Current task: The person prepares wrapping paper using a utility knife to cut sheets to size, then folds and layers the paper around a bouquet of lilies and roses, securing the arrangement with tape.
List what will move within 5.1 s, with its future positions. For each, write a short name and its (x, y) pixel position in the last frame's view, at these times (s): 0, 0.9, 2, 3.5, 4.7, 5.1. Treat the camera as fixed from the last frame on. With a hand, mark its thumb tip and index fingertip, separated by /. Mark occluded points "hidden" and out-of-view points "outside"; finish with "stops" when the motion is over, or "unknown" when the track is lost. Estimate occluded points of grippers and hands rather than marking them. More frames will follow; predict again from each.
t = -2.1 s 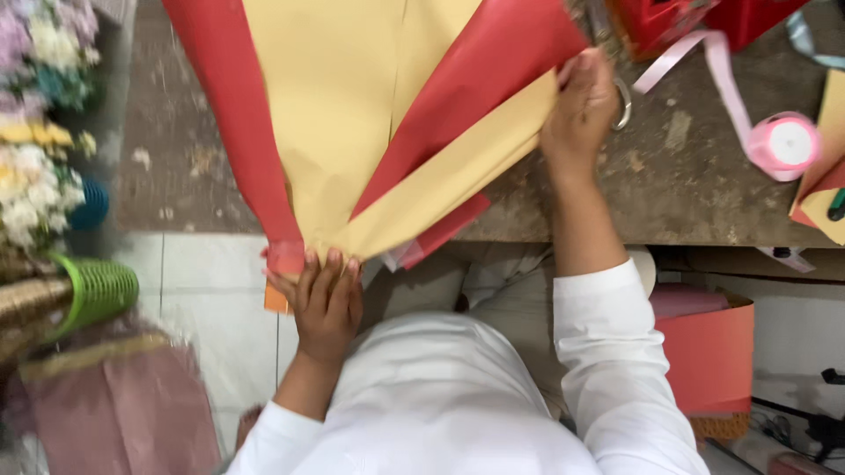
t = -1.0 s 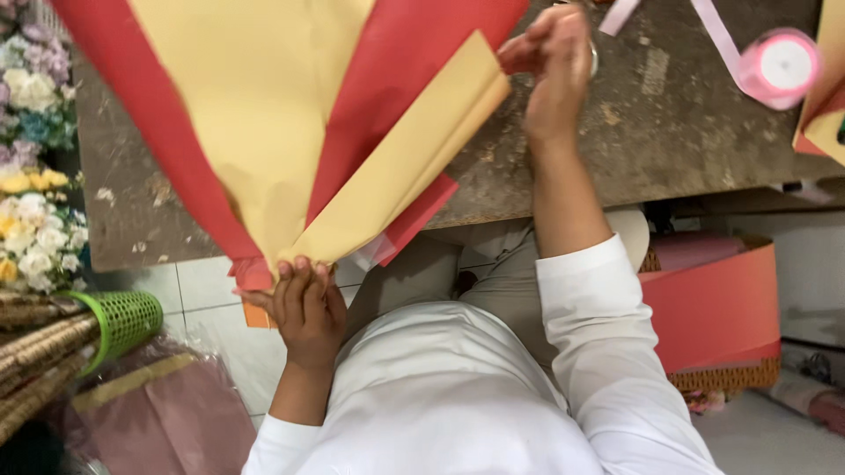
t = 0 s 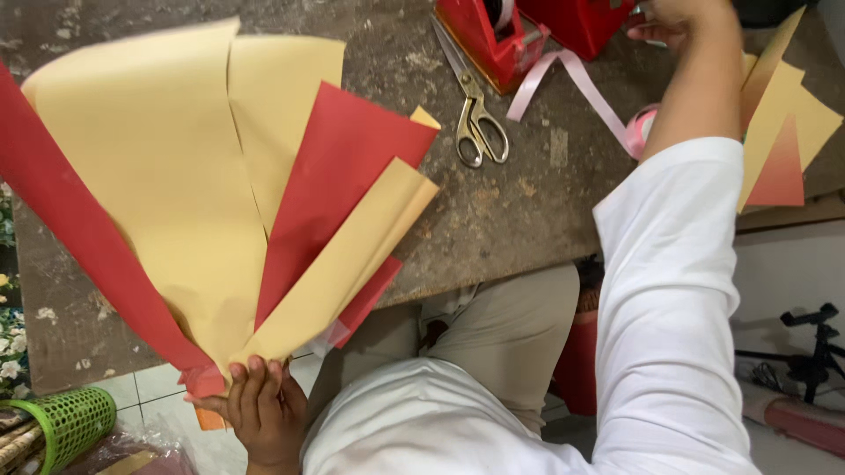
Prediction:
flower bouquet wrapped in red and yellow paper: (185, 211) (191, 233) (227, 252) (207, 277) (199, 293) (190, 292)
folded yellow paper sheet: (350, 264) (341, 275) (351, 240) (317, 252) (317, 264) (303, 264)
clear tape strip: hidden (646, 7) (471, 298) hidden hidden hidden
left hand: (276, 373)/(279, 374) (269, 377)/(278, 380) (279, 375)/(275, 367) (264, 371)/(258, 374) (257, 374)/(232, 352) (253, 380)/(224, 354)
right hand: (642, 5)/outside (685, 16)/(683, 19) (450, 274)/(463, 270) (257, 356)/(279, 348) (293, 341)/(308, 337) (296, 429)/(275, 361)

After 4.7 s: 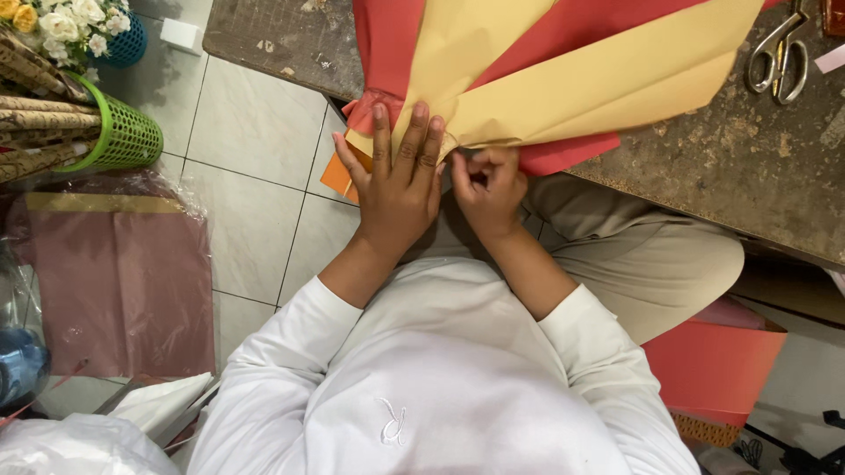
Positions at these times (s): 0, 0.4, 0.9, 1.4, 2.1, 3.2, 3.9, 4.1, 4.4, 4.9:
flower bouquet wrapped in red and yellow paper: (456, 40) (452, 31) (438, 17) (427, 13) outside outside outside outside outside outside
folded yellow paper sheet: (607, 79) (592, 71) (594, 35) (585, 28) outside outside outside outside outside outside
left hand: (440, 165)/(443, 125) (435, 169)/(436, 122) (402, 154)/(394, 139) (403, 138)/(362, 124) (419, 73)/(386, 17) (446, 61)/(425, 4) outside outside outside outside
right hand: (460, 162)/(482, 166) (431, 242)/(441, 169) (421, 230)/(454, 150) (423, 231)/(450, 154) outside outside (790, 51)/(806, 54) outside outside outside

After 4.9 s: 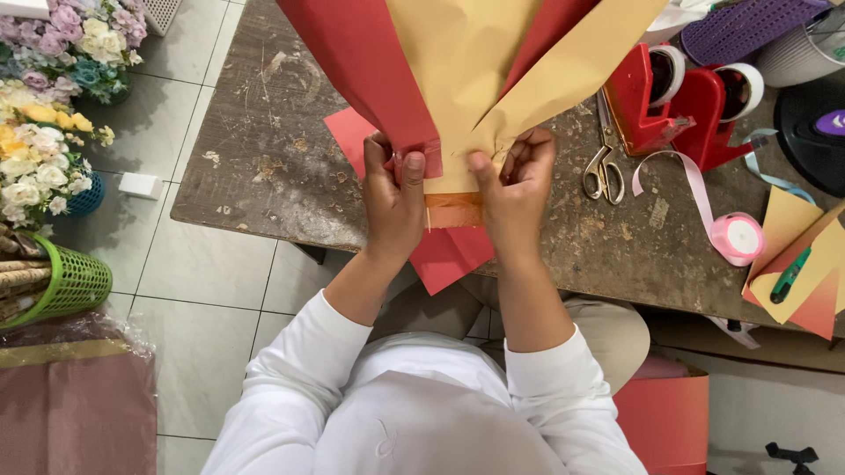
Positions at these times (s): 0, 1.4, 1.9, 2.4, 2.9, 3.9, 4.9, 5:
flower bouquet wrapped in red and yellow paper: (456, 66) (386, 15) (405, 29) (412, 55) (465, 77) (457, 99) (484, 105) (511, 116)
folded yellow paper sheet: (568, 73) (449, 23) (434, 5) (479, 56) (553, 74) (601, 116) hidden hidden
clear tape strip: hidden hidden (774, 144) (715, 192) (602, 285) hidden hidden hidden
left hand: (415, 160)/(406, 148) (357, 163)/(348, 124) (374, 152)/(355, 97) (402, 180)/(386, 134) (445, 197)/(424, 134) (430, 227)/(402, 209) (413, 234)/(442, 171) (417, 237)/(440, 179)
right hand: (477, 157)/(522, 142) (776, 124)/(778, 130) (798, 171)/(799, 181) (768, 180)/(774, 179) (639, 340)/(644, 300) (487, 244)/(543, 186) (462, 231)/(475, 189) (457, 237)/(466, 204)

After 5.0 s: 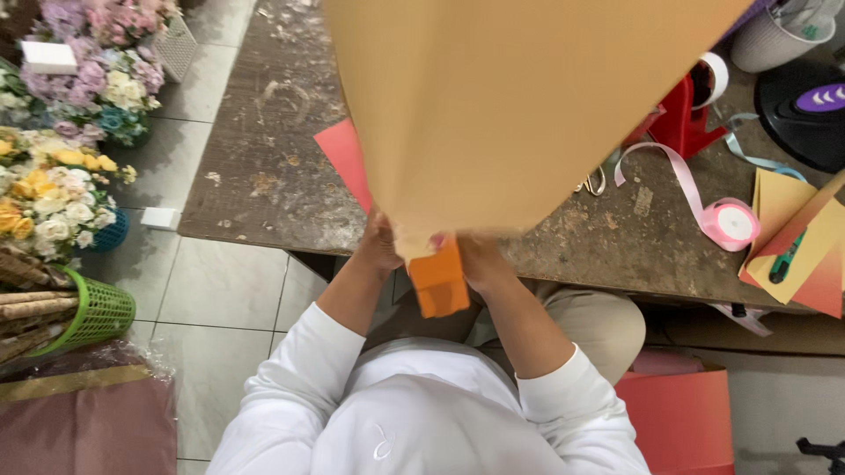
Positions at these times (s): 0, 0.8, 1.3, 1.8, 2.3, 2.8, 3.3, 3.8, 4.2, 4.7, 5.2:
flower bouquet wrapped in red and yellow paper: (475, 112) (507, 51) (429, 89) (353, 138) (297, 154) (268, 174) (260, 181) (264, 179) (274, 177) (318, 204) (311, 203)
folded red paper sheet: (343, 158) (343, 158) (343, 158) (343, 158) (420, 208) (412, 196) (405, 189) (412, 190) (411, 193) (432, 221) (425, 222)
left hand: (393, 227)/(414, 174) (313, 113)/(318, 85) (282, 73)/(267, 71) (366, 279)/(348, 262) (353, 296)/(326, 276) (335, 311)/(313, 292) (323, 303)/(310, 294) (308, 277)/(323, 263) (316, 255)/(324, 250) (372, 286)/(381, 282) (361, 284)/(374, 266)
right hand: (440, 232)/(447, 201) (485, 193)/(515, 161) (465, 224)/(470, 214) (403, 256)/(407, 253) (434, 224)/(462, 181) (432, 216)/(457, 192) (432, 211)/(452, 195) (435, 212)/(450, 194) (441, 215)/(451, 187) (446, 211)/(458, 190) (439, 193)/(450, 180)

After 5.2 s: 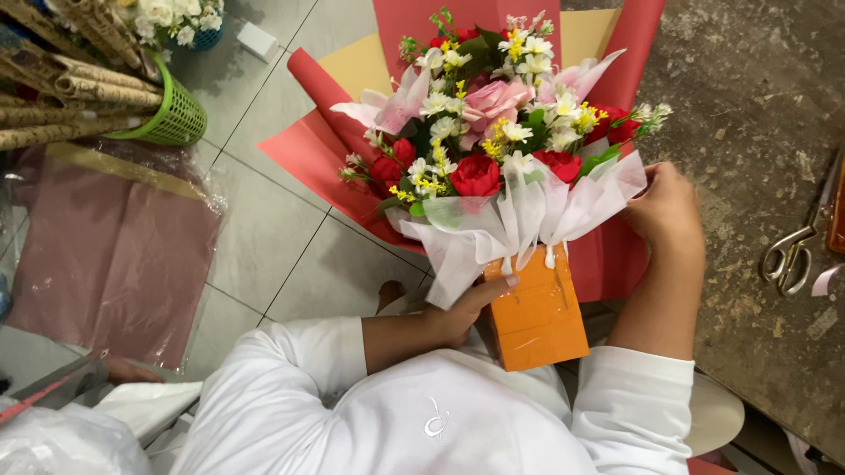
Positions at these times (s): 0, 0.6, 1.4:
flower bouquet wrapped in red and yellow paper: (495, 158) (490, 168) (491, 176)
folded red paper sheet: (607, 244) (657, 193) (746, 237)
left hand: (516, 284)/(523, 259) (518, 288)/(519, 271) (514, 282)/(522, 277)
right hand: (618, 203)/(636, 192) (626, 219)/(644, 211) (622, 274)/(653, 266)

